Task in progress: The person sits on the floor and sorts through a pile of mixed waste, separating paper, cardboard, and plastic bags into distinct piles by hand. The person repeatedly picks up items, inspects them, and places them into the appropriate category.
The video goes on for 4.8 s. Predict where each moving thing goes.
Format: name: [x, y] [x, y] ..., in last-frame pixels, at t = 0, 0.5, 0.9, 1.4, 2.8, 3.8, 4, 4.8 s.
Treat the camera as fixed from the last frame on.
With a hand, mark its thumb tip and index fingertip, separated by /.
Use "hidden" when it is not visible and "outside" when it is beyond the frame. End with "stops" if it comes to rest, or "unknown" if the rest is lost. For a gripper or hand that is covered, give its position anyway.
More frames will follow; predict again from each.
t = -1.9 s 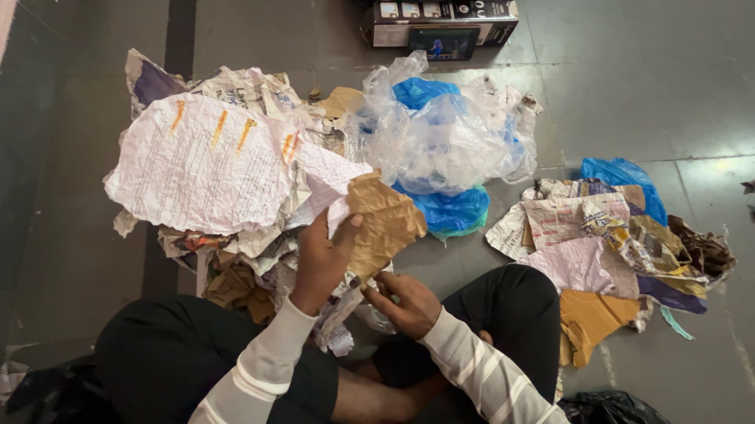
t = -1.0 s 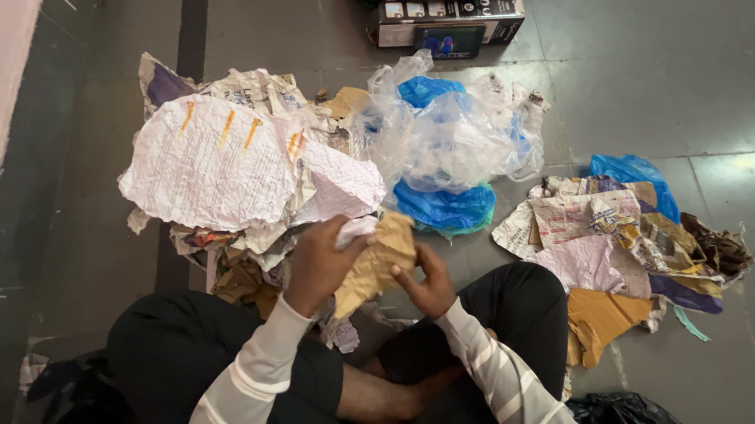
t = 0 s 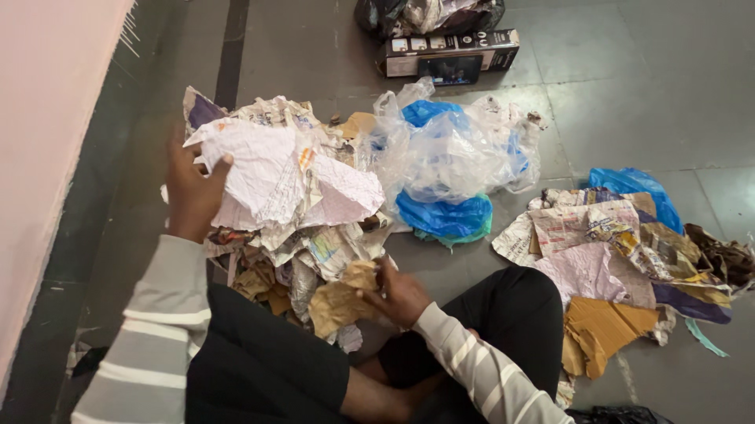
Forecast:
crumpled brown paper: [342, 300] [337, 298] [326, 297] stops
pale pink paper sheet: [254, 163] [259, 169] [265, 143] stops
large newspaper sheet with red ads: [572, 226] [572, 226] [571, 216] [584, 219] [378, 230] [239, 193] [238, 191] [208, 162]
newspaper scrap with yellow ad: [616, 226] [616, 226] [616, 226] [616, 226] [616, 226] [616, 226] [616, 226] [598, 224]
left hand: [229, 162]/[183, 127] [247, 174]/[222, 156] [234, 174]/[216, 165] [233, 173]/[218, 168] [379, 264]/[380, 228] [208, 184]/[170, 168] [191, 188]/[133, 171] [286, 195]/[275, 169]
right hand: [364, 291]/[379, 271] [371, 284]/[372, 272] [542, 216]/[547, 213] [537, 224]/[551, 226] [379, 304]/[398, 265] [489, 209]/[503, 197] [529, 204]/[540, 198] [557, 220]/[584, 223]

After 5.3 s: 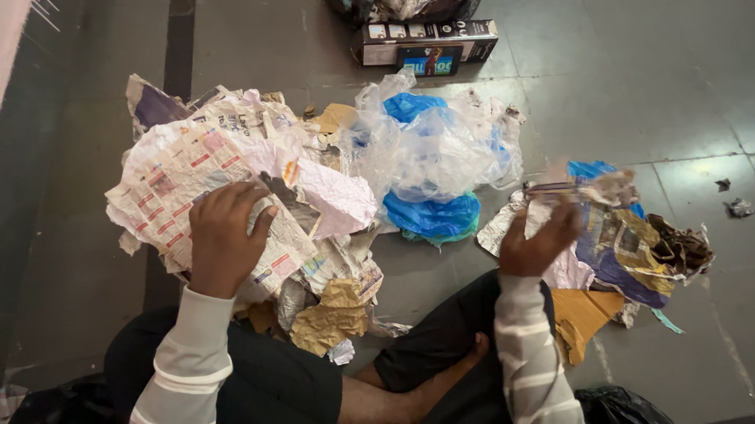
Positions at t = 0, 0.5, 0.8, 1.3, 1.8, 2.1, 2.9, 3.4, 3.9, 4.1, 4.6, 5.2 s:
newspaper scrap with yellow ad: [576, 191] [386, 239] [301, 192] [166, 169] [161, 192] [126, 230] stops
purple and yellow newspaper sheet: [623, 250] [623, 250] [623, 250] [623, 250] [607, 232] [576, 183] [385, 238] [243, 181] [235, 204] [242, 203] stops
left hand: [275, 212]/[266, 192] [378, 272]/[371, 246] [313, 221]/[315, 215] [195, 191]/[154, 174] [179, 192]/[151, 181] [288, 216]/[270, 196] [364, 249]/[373, 247] [192, 184]/[188, 167] [124, 193]/[72, 167] [166, 192]/[147, 177] [259, 233]/[251, 189] [244, 198]/[235, 184]
right hand: [521, 212]/[565, 198] [376, 298]/[369, 280] [447, 231]/[464, 211] [531, 209]/[559, 201] [539, 200]/[588, 194] [516, 206]/[569, 192] [369, 304]/[367, 285] [374, 294]/[375, 272] [502, 200]/[511, 195] [523, 204]/[529, 198] [514, 213]/[527, 208] [518, 206]/[554, 196]

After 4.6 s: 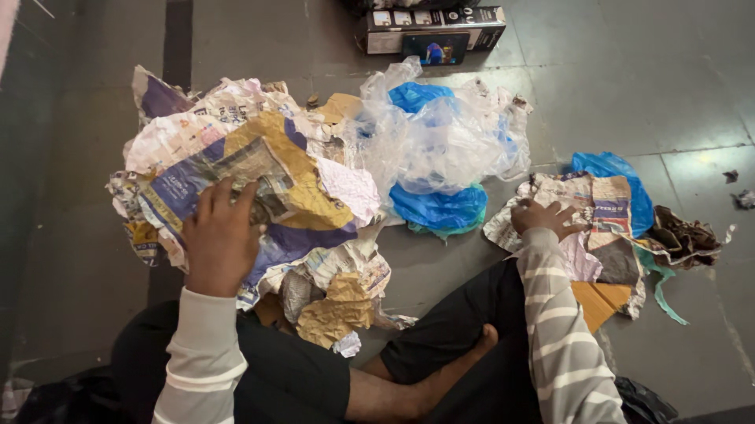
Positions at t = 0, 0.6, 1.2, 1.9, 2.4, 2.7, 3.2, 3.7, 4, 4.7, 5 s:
newspaper piece with pink and yellow boxes: [564, 200] [574, 194] [411, 229] [240, 184] [209, 183] [209, 192] [209, 192] hidden hidden hidden hidden
newspaper sheet with bold headline: hidden hidden [500, 208] [498, 195] [528, 199] [488, 219] [383, 227] [249, 201] [209, 208] [223, 208] [223, 208]
blue plastic bag: [621, 180] [621, 180] [621, 180] [621, 180] [621, 180] [621, 180] [621, 180] [621, 180] [621, 180] [621, 180] [617, 164]
left hand: [261, 229]/[252, 185] [246, 194]/[237, 180] [413, 276]/[403, 237] [191, 195]/[196, 175] [190, 186]/[132, 157] [338, 231]/[327, 204] [378, 247]/[385, 240] [205, 208]/[207, 177] [142, 178]/[115, 153] [204, 192]/[182, 175] [216, 192]/[208, 182]
right hand: [517, 208]/[529, 203] [521, 201]/[558, 191] [390, 283]/[398, 256] [447, 222]/[470, 207] [467, 221]/[512, 211] [416, 259]/[470, 240] [394, 281]/[426, 261] [439, 258]/[463, 237] [443, 241]/[463, 223] [524, 190]/[541, 178] [532, 183]/[559, 183]

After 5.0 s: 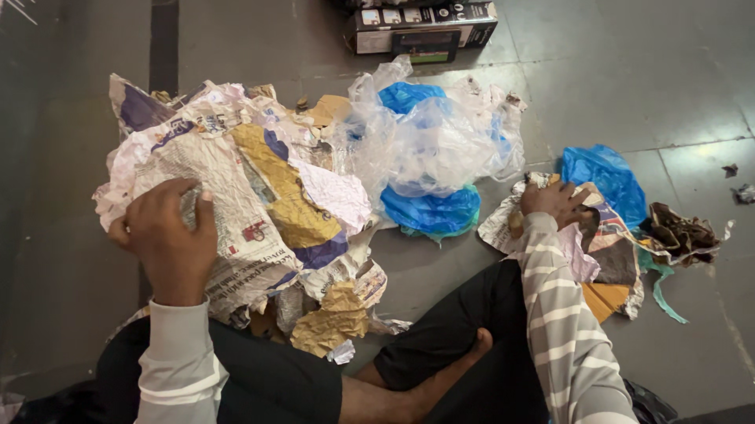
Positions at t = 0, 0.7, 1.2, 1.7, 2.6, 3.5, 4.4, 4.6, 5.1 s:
blue plastic bag: [603, 180] [500, 155] [370, 252] [442, 196] [439, 150] [446, 156] [454, 175] stops
small crumpled paper scrap: [514, 102] [514, 102] [514, 102] [514, 102] [514, 102] [514, 102] [519, 102] [517, 103] [580, 146]
left hand: [205, 201]/[197, 192] [356, 259]/[342, 219] [379, 266]/[386, 257] [404, 269]/[399, 239] [418, 160]/[379, 135] [426, 167]/[388, 125] [433, 332]/[432, 327] [429, 330]/[426, 324] [462, 332]/[438, 306]
right hand: [532, 183]/[560, 182] [429, 244]/[467, 223] [398, 287]/[413, 255] [462, 218]/[469, 201] [423, 162]/[457, 127] [432, 179]/[479, 136] [530, 106]/[523, 107] [527, 101]/[522, 109] [575, 148]/[570, 151]

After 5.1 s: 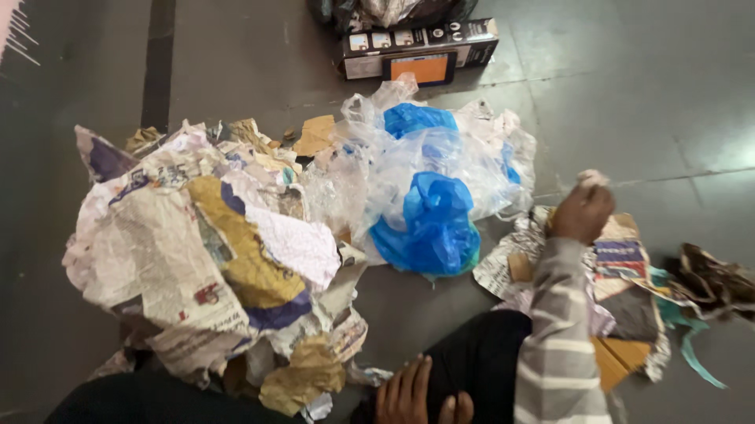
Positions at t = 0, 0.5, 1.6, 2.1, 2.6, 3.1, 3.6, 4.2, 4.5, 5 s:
long crumpled newspaper sheet: [622, 271] [622, 271] [492, 325] [380, 327] [87, 271] [123, 378] [169, 365] [132, 332] [167, 282] [200, 269]
crumpled grey newspaper scrap: [505, 261] [494, 250] hidden [455, 324] [380, 329] [382, 329] [335, 312] [349, 314] [361, 324] [361, 324]
left hand: [450, 395]/[425, 363] [426, 400]/[415, 366] [373, 363]/[383, 335] [325, 370]/[342, 336] outside [157, 252]/[100, 231] [79, 371]/[79, 370] [81, 325]/[65, 305] [176, 251]/[151, 214] [258, 255]/[219, 206]
right hand: [587, 181]/[582, 183] [480, 272]/[496, 259] [401, 375]/[395, 371] [352, 390]/[349, 380] [342, 384]/[347, 376] [402, 329]/[402, 306] [336, 328]/[349, 291] [364, 308]/[361, 290] [381, 306]/[383, 288] [356, 209]/[355, 202]

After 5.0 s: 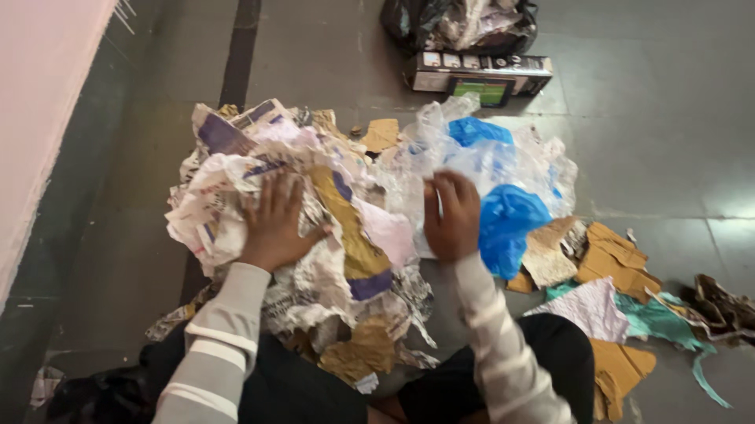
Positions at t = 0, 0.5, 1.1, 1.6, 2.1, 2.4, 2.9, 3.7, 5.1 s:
blue plastic bag: [511, 224] [511, 224] [511, 224] [511, 224] [478, 230] [466, 227] stops
long crumpled newspaper sheet: [277, 230] [274, 235] [252, 230] [271, 276] stops
flat tan cardboard piece: [380, 134] [379, 129] [291, 193] [291, 211] stops
tan and cream paper scrap: [549, 253] [549, 253] [549, 253] [549, 253] [549, 253] [549, 253] [534, 242] [533, 273] [327, 229]
left hand: [329, 224]/[296, 177] [337, 239]/[307, 183] [342, 233]/[319, 184] [309, 234]/[294, 214] [188, 213]/[182, 208] [202, 211]/[200, 207] [218, 210]/[211, 205] [260, 214]/[257, 201] [320, 237]/[313, 225]
right hand: [431, 191]/[431, 185] [369, 158]/[374, 151] [313, 243]/[309, 218] [425, 238]/[434, 221] [465, 258]/[480, 228] [565, 248]/[559, 246] [522, 269]/[548, 241] [498, 286]/[513, 273] [546, 273]/[547, 264]

